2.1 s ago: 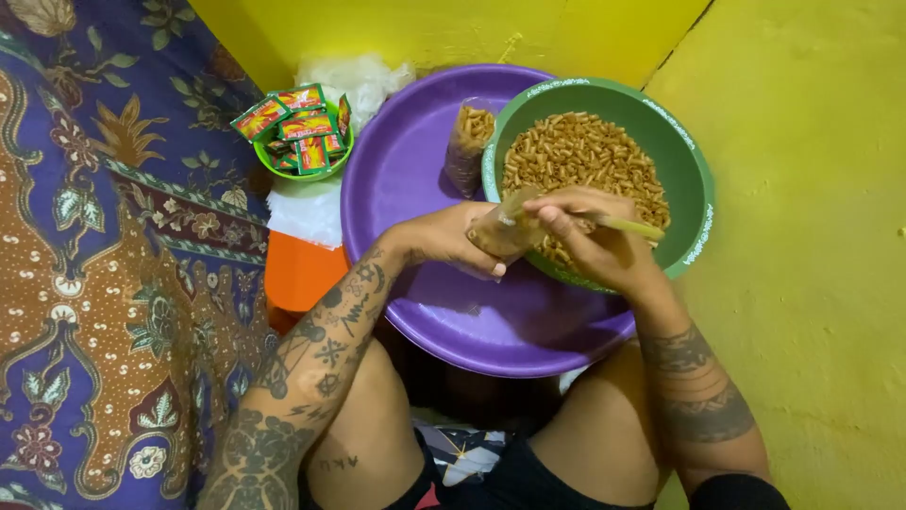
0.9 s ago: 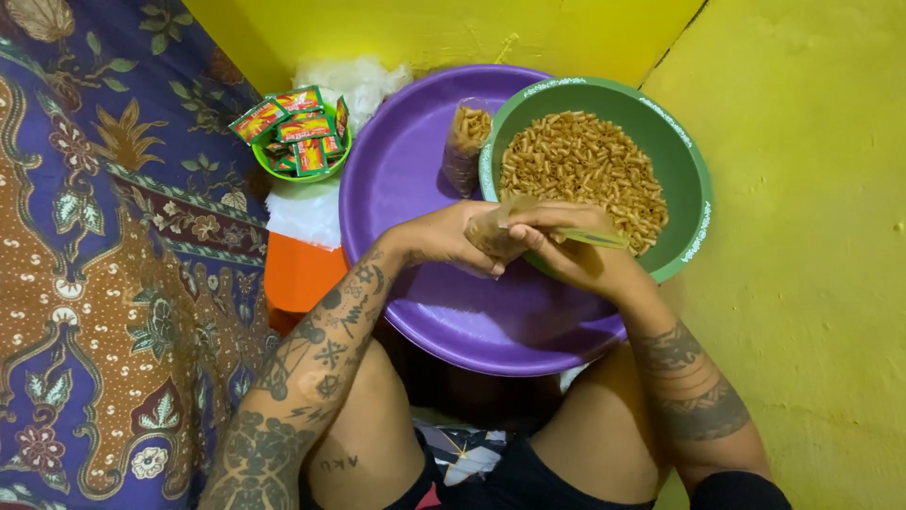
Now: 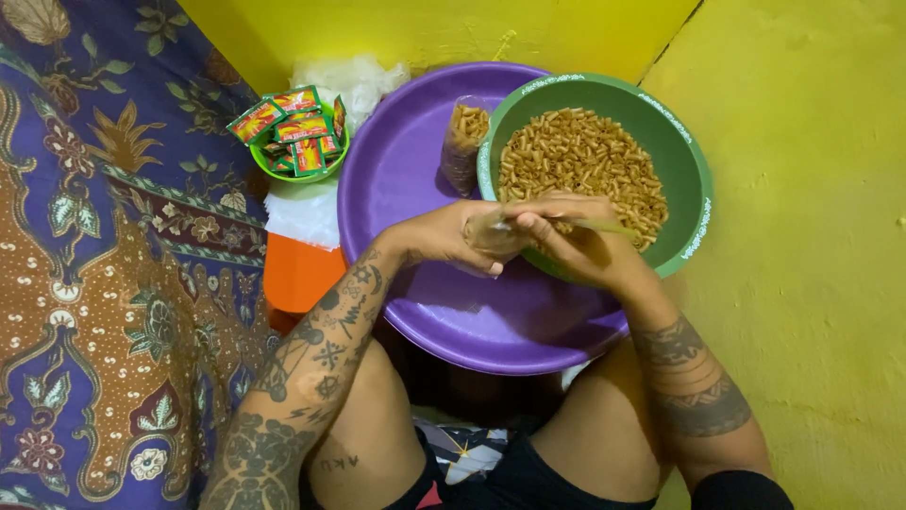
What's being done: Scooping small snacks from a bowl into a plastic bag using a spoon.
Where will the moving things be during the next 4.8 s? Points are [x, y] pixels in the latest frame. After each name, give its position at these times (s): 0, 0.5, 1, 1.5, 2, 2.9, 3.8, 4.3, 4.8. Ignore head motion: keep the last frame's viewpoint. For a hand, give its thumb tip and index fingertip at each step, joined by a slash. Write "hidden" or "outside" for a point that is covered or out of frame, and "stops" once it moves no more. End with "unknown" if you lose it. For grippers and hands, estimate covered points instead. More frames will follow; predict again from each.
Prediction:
metal spoon: [562, 222] [573, 217] [563, 216] [563, 213] [563, 216] [565, 219] [541, 230] [553, 226] [571, 229]
left hand: [496, 274]/[523, 217] [494, 278]/[516, 231] [500, 275]/[517, 232] [499, 277]/[516, 236] [500, 275]/[515, 237] [496, 282]/[514, 237] [488, 248]/[487, 209] [472, 217]/[478, 184] [485, 301]/[507, 224]
right hand: [527, 220]/[508, 213] [532, 209]/[513, 204] [526, 210]/[505, 207] [533, 203]/[511, 198] [529, 213]/[513, 206] [523, 214]/[525, 208] [500, 218]/[500, 210] [512, 211]/[512, 204] [521, 219]/[519, 205]

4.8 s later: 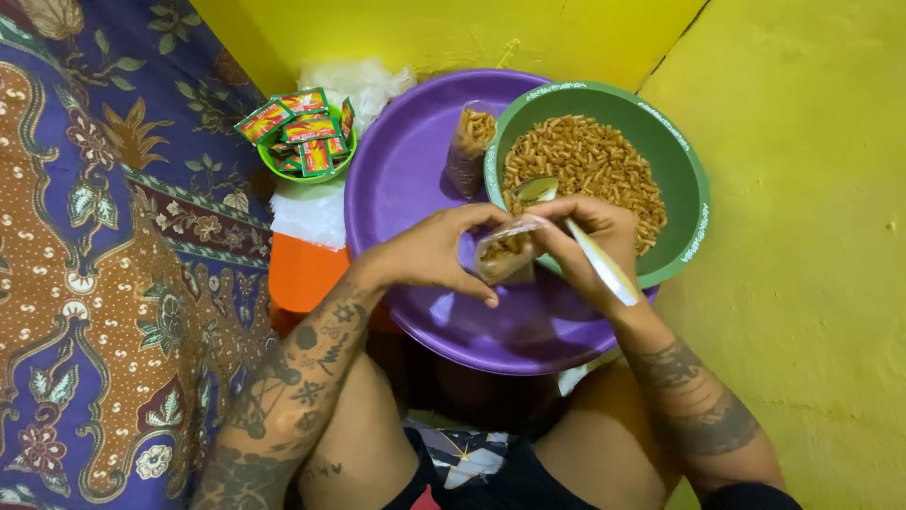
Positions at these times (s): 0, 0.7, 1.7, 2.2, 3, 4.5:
clear plastic snack bag: [505, 252] [513, 221] [472, 208] [469, 210] [487, 235] [499, 231]
metal spoon: [578, 237] [631, 183] [609, 164] [606, 179] [545, 207] [554, 219]
left hand: [490, 307]/[513, 230] [509, 284]/[523, 232] [475, 261]/[482, 209] [471, 259]/[474, 220] [492, 282]/[495, 248] [501, 275]/[507, 237]
right hand: [527, 226]/[526, 212] [576, 165]/[587, 140] [597, 156]/[604, 174] [594, 179]/[589, 184] [524, 210]/[516, 205] [544, 223]/[535, 217]

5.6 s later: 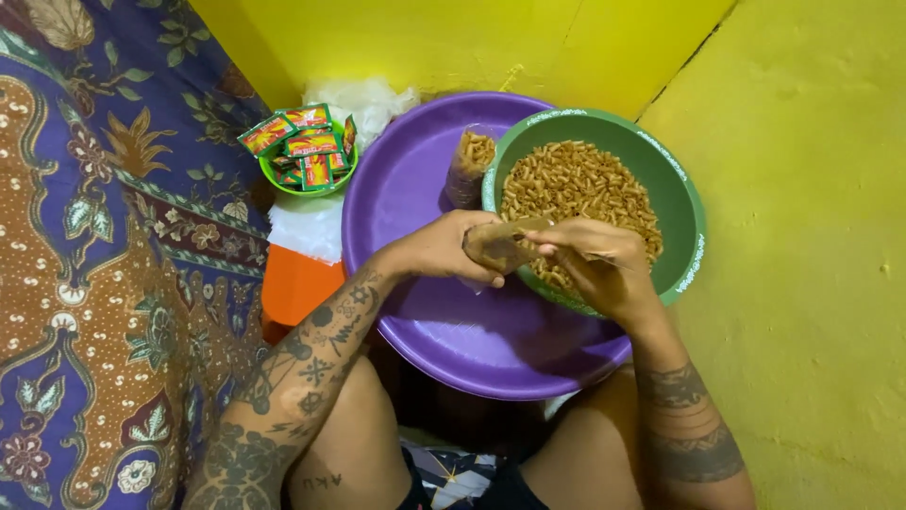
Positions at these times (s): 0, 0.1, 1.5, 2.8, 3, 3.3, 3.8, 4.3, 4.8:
clear plastic snack bag: [497, 246] [498, 244] [504, 242] [468, 214] [480, 222] [500, 235] stops
metal spoon: [563, 248] [577, 246] [624, 204] [627, 202] [636, 193] [646, 190] [584, 214] [565, 231] [561, 238]
left hand: [497, 291]/[507, 252] [497, 292]/[508, 251] [498, 294]/[510, 248] [476, 259]/[475, 219] [490, 269]/[491, 228] [503, 282]/[505, 240] [496, 281]/[496, 240] [504, 283]/[511, 233] [498, 291]/[507, 239]
right hand: [540, 244]/[532, 237] [547, 238]/[540, 230] [612, 195]/[585, 190] [629, 191]/[611, 209] [638, 178]/[617, 195] [653, 168]/[620, 188] [571, 200]/[552, 213] [541, 224]/[529, 216] [522, 236]/[519, 234]

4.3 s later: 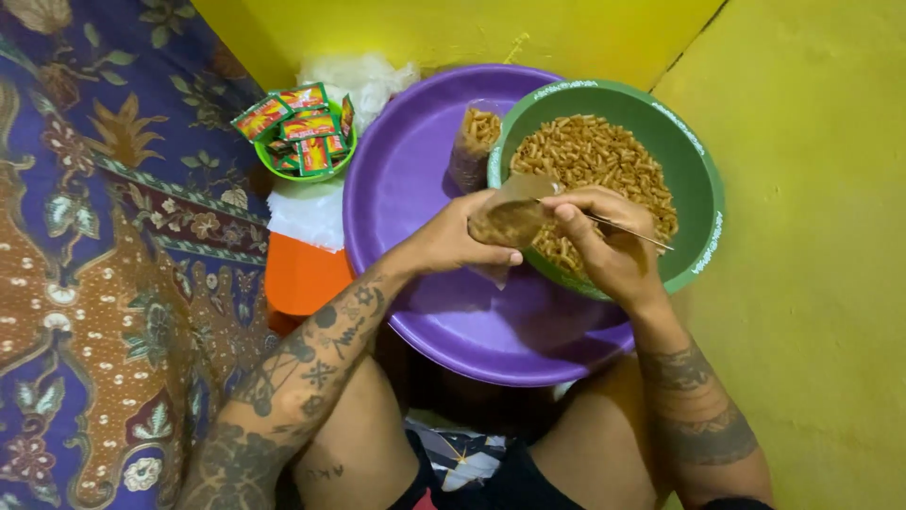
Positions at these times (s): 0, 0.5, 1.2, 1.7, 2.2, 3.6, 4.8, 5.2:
metal spoon: [583, 215] [579, 222] [598, 217] [605, 211] [608, 205] [600, 215] [599, 211] [630, 183]
right hand: [557, 208]/[544, 201] [537, 222]/[534, 220] [551, 209]/[540, 207] [558, 212]/[541, 206] [571, 201]/[553, 198] [564, 205]/[545, 201] [563, 208]/[541, 202] [623, 172]/[587, 157]

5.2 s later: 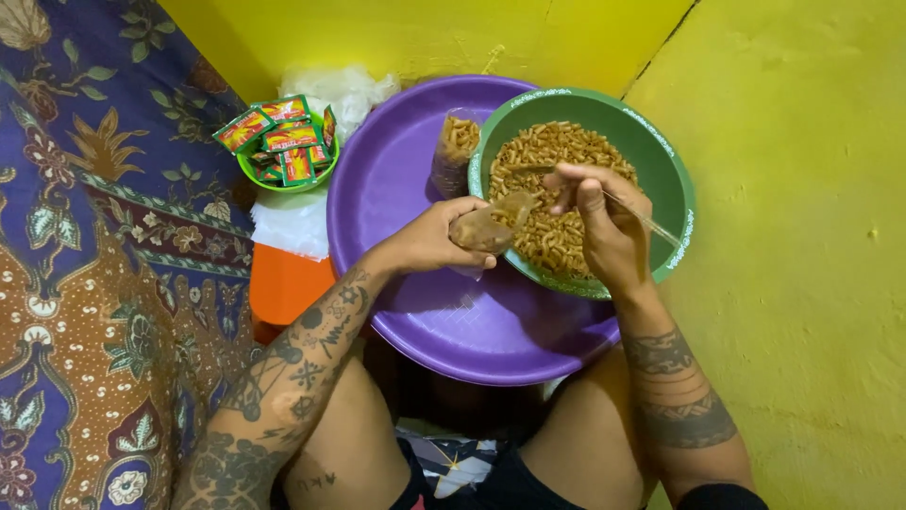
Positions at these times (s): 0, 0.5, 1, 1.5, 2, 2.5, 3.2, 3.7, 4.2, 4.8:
clear plastic snack bag: [487, 227] [481, 229] [484, 232] [477, 232] [417, 203] [460, 203] [482, 227] stops
metal spoon: [595, 187] [534, 227] [595, 217] [597, 200] [576, 194] [579, 191] [619, 177] [586, 191] [616, 186] [581, 206]
left hand: [489, 270]/[497, 228] [489, 277]/[499, 229] [489, 273]/[497, 226] [482, 277]/[496, 226] [428, 228]/[446, 180] [485, 247]/[479, 198] [498, 272]/[495, 227] [494, 281]/[494, 229] [502, 253]/[496, 203] [494, 247]/[495, 203]
right hand: [587, 177]/[555, 163] [514, 219]/[506, 204] [570, 208]/[541, 211] [583, 182]/[547, 172] [564, 192]/[570, 205] [573, 184]/[562, 205] [623, 156]/[599, 176] [577, 181]/[559, 203] [607, 170]/[583, 193] [563, 193]/[542, 209]

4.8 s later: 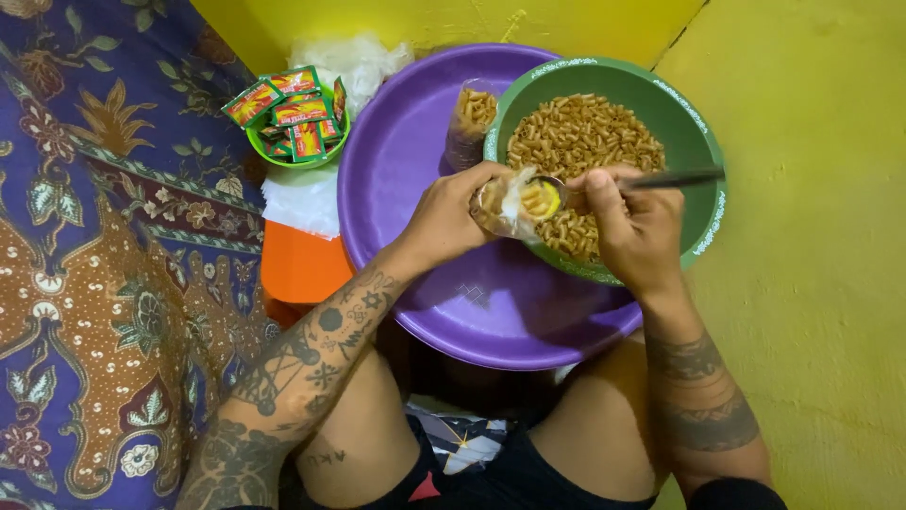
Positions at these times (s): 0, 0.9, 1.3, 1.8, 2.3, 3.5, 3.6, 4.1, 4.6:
clear plastic snack bag: [505, 205] [514, 233] [510, 229] [508, 224] [508, 215] stops
metal spoon: [612, 186] [597, 209] [573, 208] [576, 218] [584, 216] [609, 198] [600, 200] [600, 202] [585, 203]
left hand: [513, 227]/[517, 180] [521, 290]/[538, 236] [515, 268]/[541, 207] [517, 283]/[535, 207] [519, 268]/[534, 195] [511, 269]/[527, 207] [507, 267]/[523, 207] [509, 265]/[525, 202] [508, 269]/[524, 210]
right hand: [593, 171]/[568, 188] [564, 200]/[537, 193] [550, 205]/[520, 202] [550, 220]/[529, 205] [551, 208]/[529, 199] [580, 186]/[556, 184] [567, 192]/[543, 191] [564, 190]/[540, 185] [557, 195]/[532, 195]

